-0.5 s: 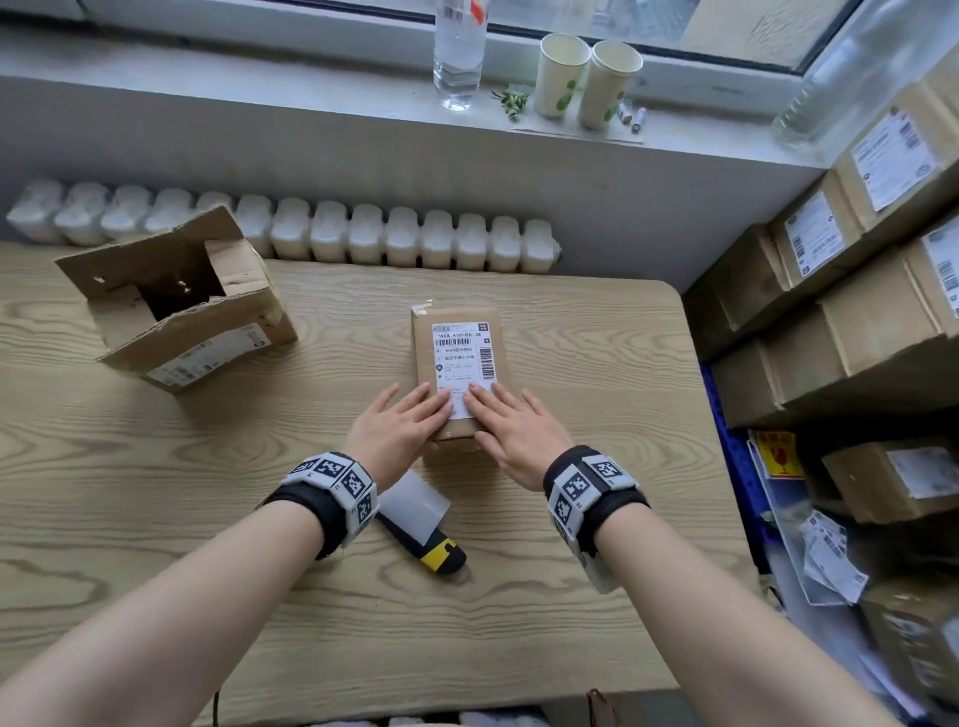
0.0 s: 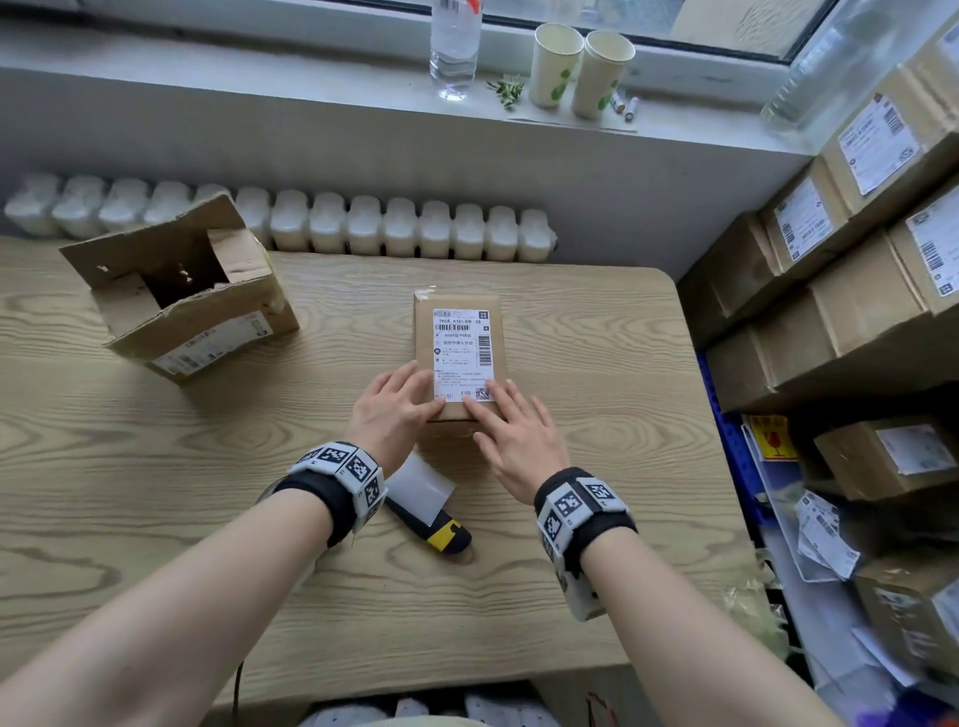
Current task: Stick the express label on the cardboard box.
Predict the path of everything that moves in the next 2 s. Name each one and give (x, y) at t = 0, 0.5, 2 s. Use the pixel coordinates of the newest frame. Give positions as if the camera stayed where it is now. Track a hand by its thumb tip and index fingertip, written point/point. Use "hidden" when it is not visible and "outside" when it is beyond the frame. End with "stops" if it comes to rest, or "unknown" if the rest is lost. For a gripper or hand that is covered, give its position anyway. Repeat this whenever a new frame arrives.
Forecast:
left hand: (399, 457)/(424, 426) (430, 423)/(438, 389) (452, 436)/(450, 373)
right hand: (477, 429)/(468, 393) (499, 422)/(493, 387) (472, 420)/(473, 367)

